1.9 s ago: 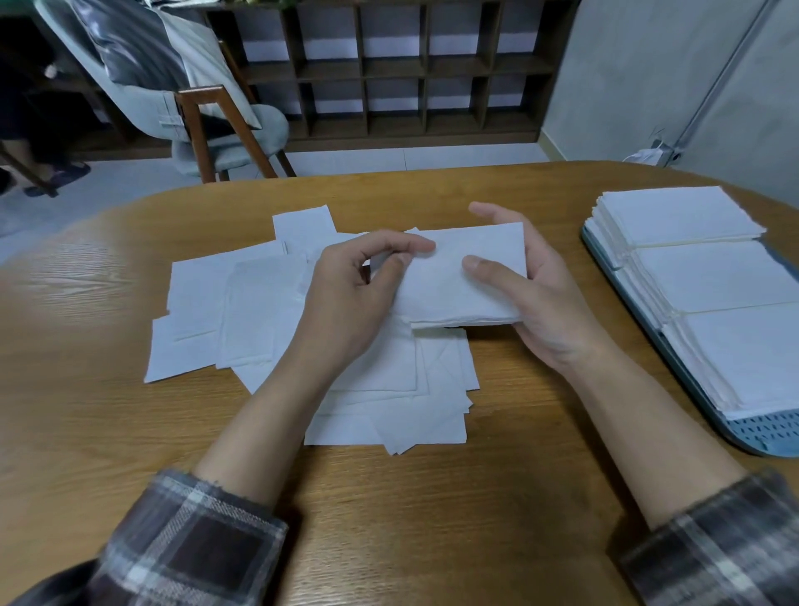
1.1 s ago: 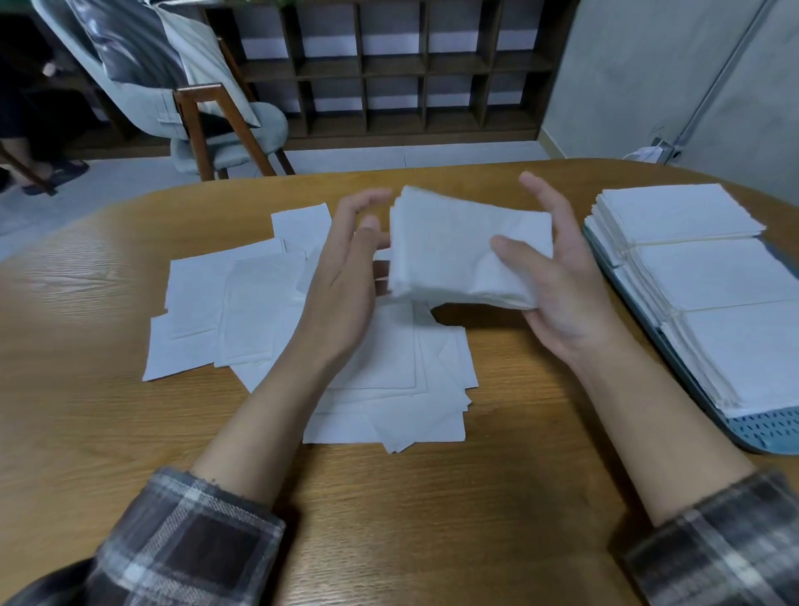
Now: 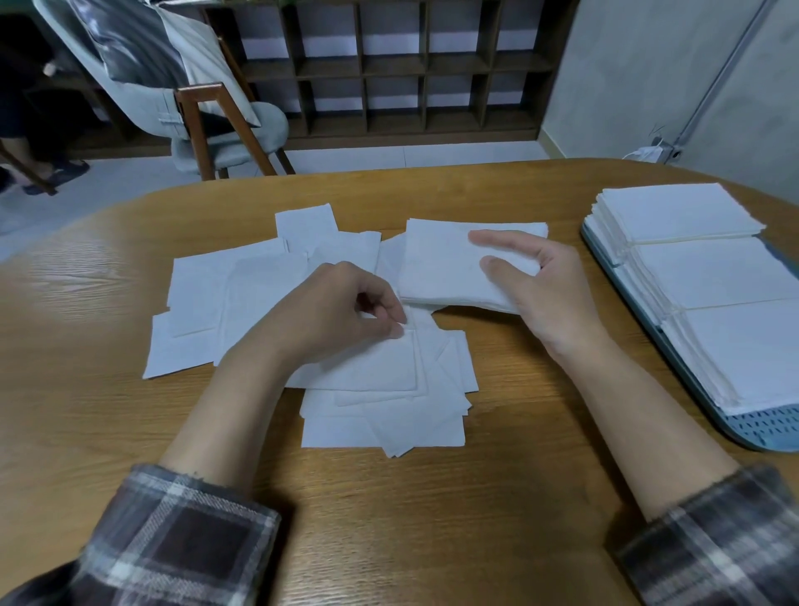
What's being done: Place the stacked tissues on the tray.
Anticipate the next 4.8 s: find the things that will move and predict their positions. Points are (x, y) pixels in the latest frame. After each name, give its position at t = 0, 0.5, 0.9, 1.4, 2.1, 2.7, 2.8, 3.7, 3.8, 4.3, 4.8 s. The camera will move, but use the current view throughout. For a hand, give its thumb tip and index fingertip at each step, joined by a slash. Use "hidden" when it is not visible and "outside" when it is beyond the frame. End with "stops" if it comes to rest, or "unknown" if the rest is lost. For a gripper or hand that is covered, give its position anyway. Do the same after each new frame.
thick stack of white tissues: (472, 265) (466, 268) (470, 243) (443, 276) (450, 272) (475, 263) (480, 260) (483, 258) (483, 258) (461, 247) (442, 274)
white folded tissue: (357, 359) (408, 330) (424, 291) hidden hidden hidden hidden hidden hidden hidden hidden
white folded tissue: hidden hidden (381, 363) (381, 363) (381, 363) (381, 363) (381, 363) (382, 359) (387, 356) (442, 294) (434, 276)
left hand: (395, 327)/(400, 324) (448, 298)/(417, 279) (393, 258)/(403, 253) (413, 260)/(418, 248) (425, 257)/(423, 200) (407, 335)/(408, 298) (408, 336)/(414, 312) (401, 309)/(411, 313) (404, 305)/(411, 305) (417, 262)/(412, 264) (407, 263)/(417, 256)
right hand: (488, 258)/(474, 233) (456, 271)/(446, 278) (484, 246)/(476, 254) (459, 266)/(477, 198) (467, 260)/(493, 187) (491, 261)/(476, 240) (497, 258)/(482, 236) (500, 256)/(483, 235) (499, 256)/(483, 233) (493, 223)/(464, 243) (463, 262)/(465, 213)

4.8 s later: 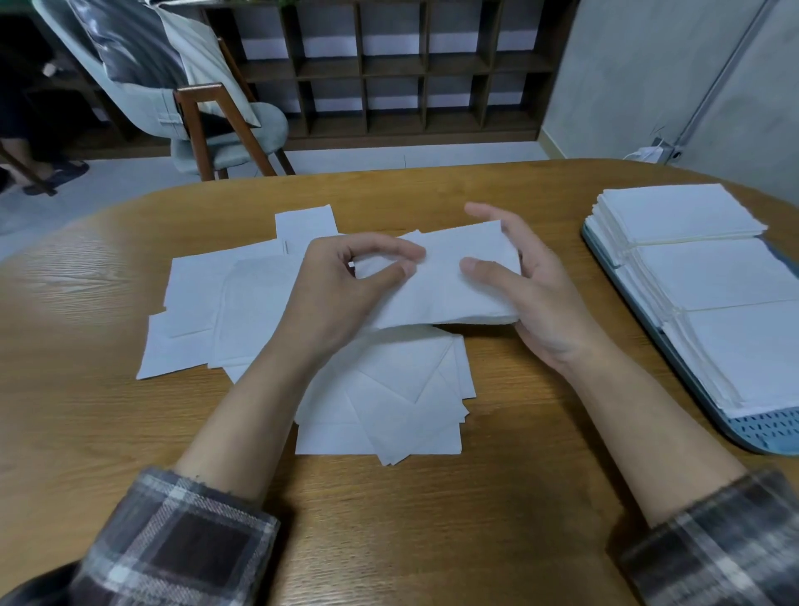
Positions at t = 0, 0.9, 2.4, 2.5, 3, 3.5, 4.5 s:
thick stack of white tissues: (442, 275) (445, 279) (494, 252) (494, 251) (458, 249) (467, 249) (452, 270)
white folded tissue: (402, 359) (402, 359) (412, 341) (413, 343) (447, 289) (431, 253) (434, 294)
left hand: (407, 264)/(417, 257) (410, 226)/(405, 187) (457, 357)/(448, 326) (460, 392)/(446, 347) (422, 277)/(431, 278) (393, 237)/(390, 205) (412, 254)/(412, 251)
right hand: (463, 263)/(465, 214) (465, 266)/(485, 192) (511, 255)/(497, 223) (513, 254)/(499, 220) (476, 267)/(457, 257) (490, 236)/(484, 249) (471, 254)/(458, 262)

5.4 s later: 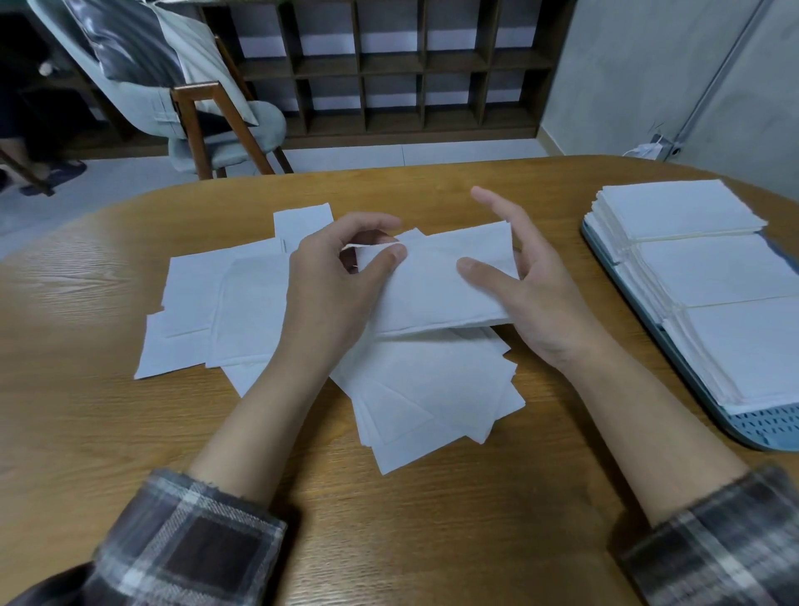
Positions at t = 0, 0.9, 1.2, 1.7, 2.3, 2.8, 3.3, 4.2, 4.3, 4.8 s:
thick stack of white tissues: (439, 277) (452, 266) (470, 258) (452, 265) (436, 281) (439, 275) (456, 264) (468, 265) (459, 265) (443, 270)
white folded tissue: (439, 375) (439, 375) (437, 371) (441, 298) (432, 282) hidden hidden hidden hidden hidden
white folded tissue: hidden hidden hidden (430, 384) (430, 384) (430, 384) (430, 384) (409, 323) (409, 313) (428, 271)
left hand: (398, 245)/(398, 224) (420, 275)/(422, 220) (447, 345)/(449, 325) (418, 257)/(413, 259) (405, 253)/(409, 242) (396, 210)/(397, 187) (432, 279)/(409, 209) (420, 287)/(429, 292) (412, 276)/(420, 279) (389, 247)/(393, 240)
right hand: (459, 265)/(468, 192) (478, 266)/(465, 235) (489, 259)/(472, 229) (520, 210)/(453, 255) (458, 264)/(453, 212) (460, 256)/(484, 180) (481, 261)/(470, 235) (485, 240)/(455, 255) (456, 266)/(448, 268) (474, 257)/(464, 262)

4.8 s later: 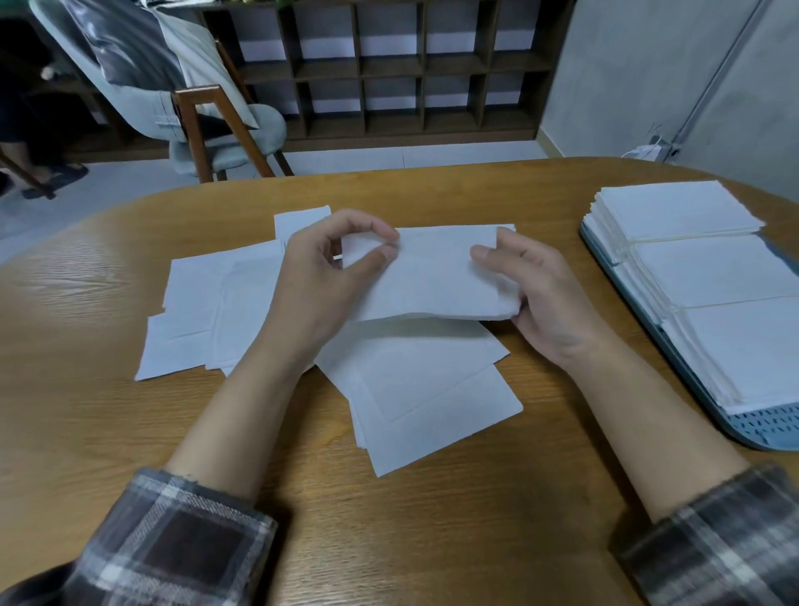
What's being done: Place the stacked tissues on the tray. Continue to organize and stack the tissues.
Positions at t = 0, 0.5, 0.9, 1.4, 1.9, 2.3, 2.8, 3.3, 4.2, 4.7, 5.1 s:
thick stack of white tissues: (442, 271) (432, 279) (455, 251) (438, 271) (469, 257) (453, 254) (448, 268) (434, 282) (432, 271) (480, 258) (652, 247)
white folded tissue: (427, 362) (427, 362) (427, 362) (427, 362) (428, 356) (426, 321) (426, 280) (431, 282) hidden hidden hidden
left hand: (389, 249)/(392, 242) (402, 251)/(412, 244) (400, 225)/(382, 204) (415, 252)/(384, 199) (469, 382)/(460, 356) (429, 312)/(431, 316) (402, 251)/(393, 241) (406, 253)/(410, 246) (400, 253)/(396, 206) (456, 253)/(456, 218) (610, 261)/(614, 218)
right hand: (473, 258)/(463, 264) (463, 256)/(449, 227) (487, 234)/(511, 167) (462, 273)/(448, 250) (492, 257)/(479, 232) (491, 241)/(463, 245) (472, 259)/(464, 238) (461, 264)/(456, 224) (453, 289)/(449, 228) (501, 276)/(504, 216) (701, 247)/(698, 197)

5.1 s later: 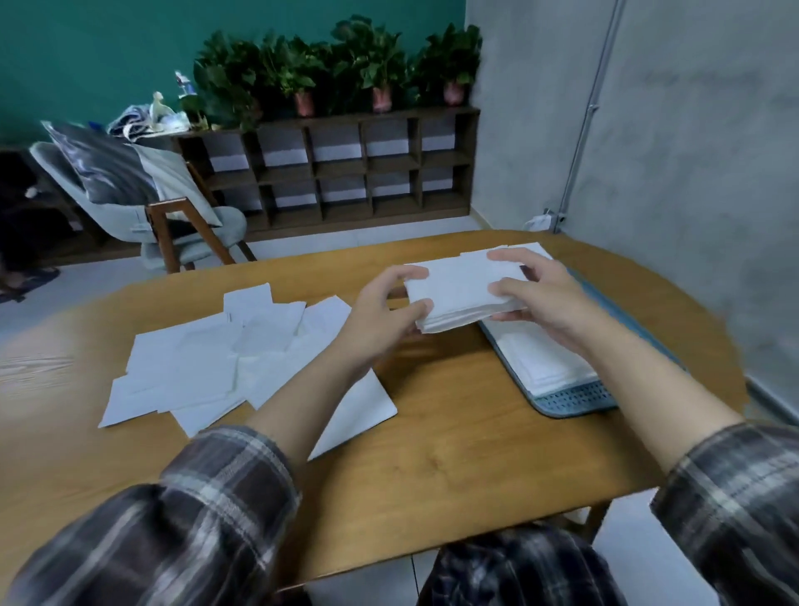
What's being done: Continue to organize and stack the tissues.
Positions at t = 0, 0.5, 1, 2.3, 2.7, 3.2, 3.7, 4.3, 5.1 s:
thick stack of white tissues: (464, 289) (532, 291) (531, 291) (548, 294) stops
white folded tissue: (350, 412) (350, 412) (350, 412) (350, 412) (350, 412) (325, 402) (316, 398) (308, 375) (301, 367)
left hand: (429, 299)/(430, 273) (504, 292)/(501, 275) (507, 288)/(504, 271) (426, 308)/(424, 265) (294, 397)/(295, 368) (295, 371)/(293, 375) (292, 359)/(298, 358) (286, 355)/(275, 335) (282, 347)/(283, 346)
right hand: (490, 286)/(484, 256) (556, 285)/(552, 262) (557, 277)/(554, 251) (449, 289)/(444, 259) (327, 370)/(328, 345) (335, 370)/(329, 361) (331, 365)/(329, 362) (329, 347)/(322, 344) (318, 347)/(317, 347)

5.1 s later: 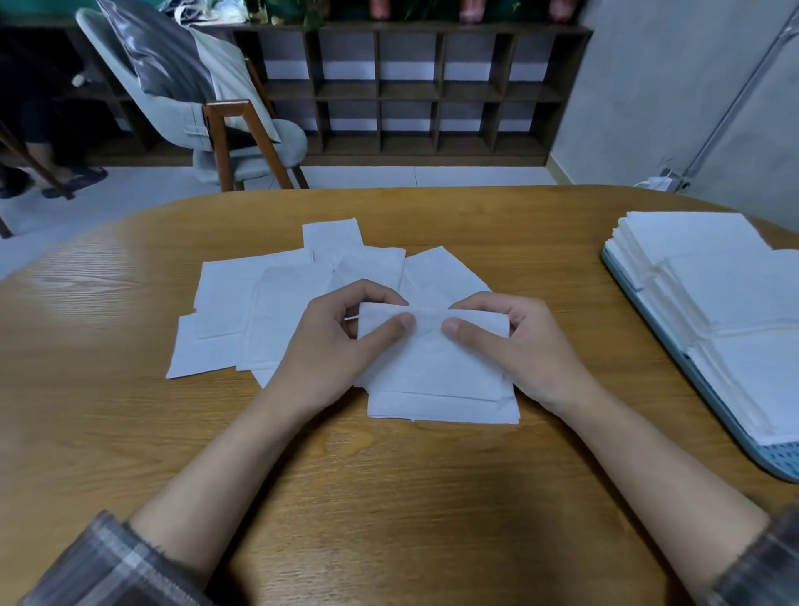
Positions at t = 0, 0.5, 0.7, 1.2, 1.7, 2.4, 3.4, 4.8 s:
white folded tissue: (433, 351) (436, 356) (436, 355) (427, 339) (473, 309) (476, 292) (436, 337) (433, 339)
white folded tissue: (443, 407) (443, 407) (443, 407) (443, 407) (443, 407) (438, 375) (432, 351) (433, 340)
left hand: (402, 316)/(403, 314) (405, 302)/(404, 314) (405, 306)/(401, 317) (389, 300)/(383, 296) (424, 369)/(421, 340) (406, 355)/(413, 351) (397, 313)/(405, 309) (389, 304)/(393, 295)
right hand: (448, 323)/(445, 322) (453, 326)/(445, 318) (453, 324)/(452, 327) (456, 322)/(451, 288) (489, 304)/(477, 284) (497, 289)/(486, 270) (456, 309)/(439, 305) (456, 310)/(462, 273)

